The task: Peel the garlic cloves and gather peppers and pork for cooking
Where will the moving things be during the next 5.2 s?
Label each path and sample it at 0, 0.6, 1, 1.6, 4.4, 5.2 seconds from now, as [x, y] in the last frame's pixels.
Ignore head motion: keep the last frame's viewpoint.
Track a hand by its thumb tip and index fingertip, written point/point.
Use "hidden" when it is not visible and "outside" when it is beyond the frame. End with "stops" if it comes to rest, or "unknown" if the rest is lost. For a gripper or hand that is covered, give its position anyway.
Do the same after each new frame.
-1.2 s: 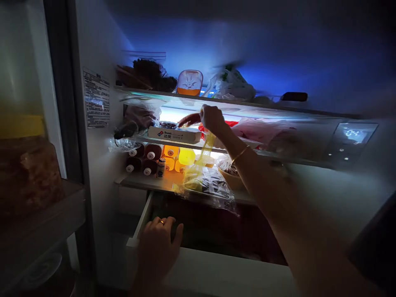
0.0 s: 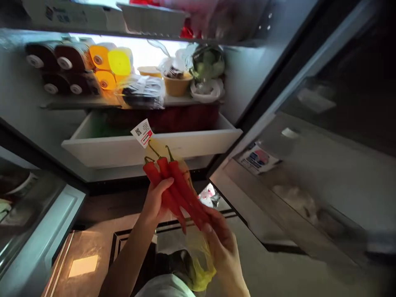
yellow mesh bag of red chili peppers: [177, 191] outside outside outside outside outside
green mesh bag of red peppers: [118, 124] [118, 124] [118, 124] [118, 124] [114, 118] [98, 75]
left hand: [173, 177]/[171, 174] [188, 267]/[183, 256] [177, 270]/[179, 258] [179, 270]/[181, 255] [117, 132]/[111, 132] [104, 87]/[90, 66]
right hand: [204, 221]/[203, 209] outside outside outside/[193, 286] [128, 121]/[115, 112] [106, 77]/[107, 41]

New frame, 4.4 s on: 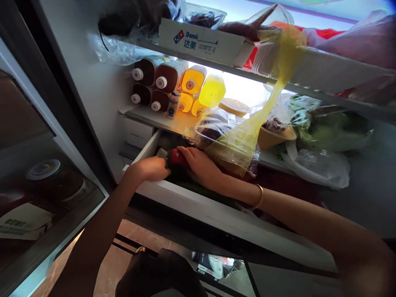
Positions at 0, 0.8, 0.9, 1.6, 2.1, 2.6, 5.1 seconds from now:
green mesh bag of red peppers: [178, 162] [208, 140] [207, 138] [190, 159] [198, 147] hidden hidden
left hand: [170, 171]/[164, 171] [194, 138]/[188, 106] [194, 121]/[188, 104] [178, 116]/[177, 103] [171, 118]/[176, 109] [147, 139]/[159, 130] outside
right hand: [187, 163]/[177, 147] [203, 128]/[232, 90] [201, 126]/[230, 88] [194, 158]/[196, 117] [198, 125]/[219, 82] unknown

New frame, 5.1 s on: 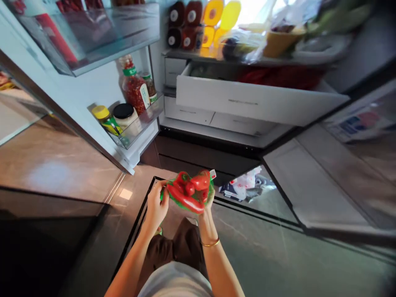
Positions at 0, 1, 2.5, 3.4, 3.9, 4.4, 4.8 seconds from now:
green mesh bag of red peppers: [187, 191] outside outside outside [113, 250] [61, 172] [64, 126]
left hand: [168, 188]/[171, 187] outside outside outside [114, 232]/[110, 238] [66, 164]/[62, 166] [68, 119]/[65, 121]

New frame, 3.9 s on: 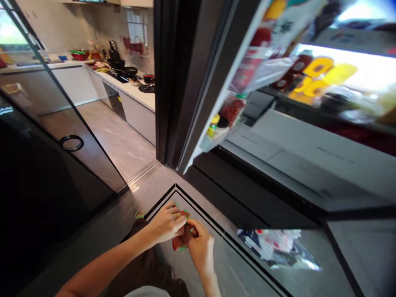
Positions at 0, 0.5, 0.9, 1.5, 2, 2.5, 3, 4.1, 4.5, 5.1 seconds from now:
green mesh bag of red peppers: [181, 237] [142, 149] [146, 115] [152, 91] [155, 86] [158, 80] [158, 92] stops
left hand: [184, 221]/[181, 225] [145, 145]/[143, 145] [149, 110]/[147, 111] [156, 87]/[154, 89] [159, 82]/[159, 84] [161, 76]/[160, 78] [155, 93]/[154, 94] [150, 97]/[151, 99] stops
right hand: [186, 225]/[183, 225] [145, 141]/[144, 142] [148, 106]/[147, 108] [156, 87]/[155, 88] [160, 82]/[159, 82] [162, 78]/[160, 78] [157, 94]/[156, 95] [152, 98]/[152, 97] stops

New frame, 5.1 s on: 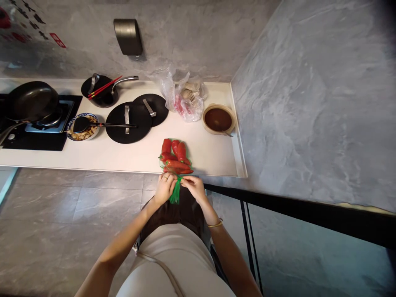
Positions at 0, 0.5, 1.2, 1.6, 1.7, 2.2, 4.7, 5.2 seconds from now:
left hand: [175, 180]/[178, 180] [181, 182]/[183, 183] [171, 180]/[171, 178] [176, 171]/[174, 165] [175, 168]/[175, 166] [176, 181]/[178, 169] [172, 171]/[175, 176] [187, 187]/[188, 192]
right hand: [181, 179]/[180, 180] [198, 178]/[187, 180] [205, 181]/[199, 185] [185, 171]/[177, 173] [184, 173]/[178, 174] [191, 175]/[183, 175] unknown

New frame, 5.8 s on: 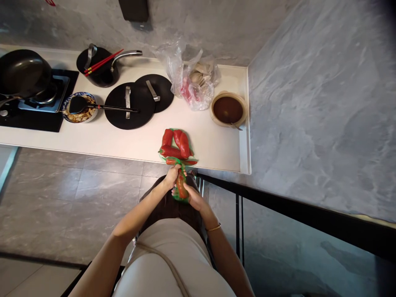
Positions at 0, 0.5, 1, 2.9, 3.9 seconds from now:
single red pepper: [181, 186] [183, 188] [160, 189] hidden hidden
left hand: [182, 162]/[183, 171] [185, 166]/[186, 176] [165, 196]/[163, 195] unknown
right hand: [183, 181]/[176, 185] [186, 166]/[184, 172] [198, 160]/[196, 161] unknown

